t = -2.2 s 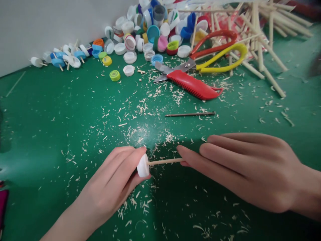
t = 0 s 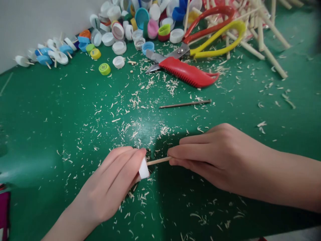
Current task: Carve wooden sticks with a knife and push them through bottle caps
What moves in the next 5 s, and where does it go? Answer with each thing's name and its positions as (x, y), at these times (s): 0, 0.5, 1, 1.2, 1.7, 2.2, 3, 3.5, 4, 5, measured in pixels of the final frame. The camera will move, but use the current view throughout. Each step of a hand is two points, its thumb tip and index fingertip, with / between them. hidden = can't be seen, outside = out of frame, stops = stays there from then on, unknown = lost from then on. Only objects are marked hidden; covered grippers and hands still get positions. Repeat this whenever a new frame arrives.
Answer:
white bottle cap: (144, 168) (143, 169) (139, 169) (138, 179) hidden hidden hidden hidden hidden (141, 127)
thin carved wooden stick: (158, 161) (157, 162) (154, 162) (147, 170) hidden hidden hidden hidden hidden (155, 122)
left hand: (136, 169)/(145, 156) (135, 170)/(146, 157) (136, 170)/(144, 154) (141, 179)/(140, 160) unknown
right hand: (178, 157)/(169, 163) (177, 160)/(170, 159) (178, 160)/(167, 157) (172, 164)/(160, 151) unknown

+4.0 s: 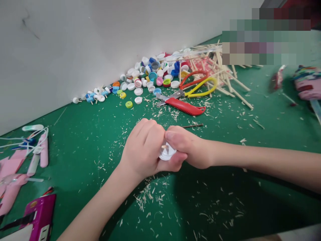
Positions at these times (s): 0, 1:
white bottle cap: (167, 149) (157, 142)
thin carved wooden stick: (165, 147) (166, 139)
left hand: (188, 156)/(164, 150) (158, 147)/(158, 139)
right hand: (155, 140)/(174, 152) (179, 123)/(174, 122)

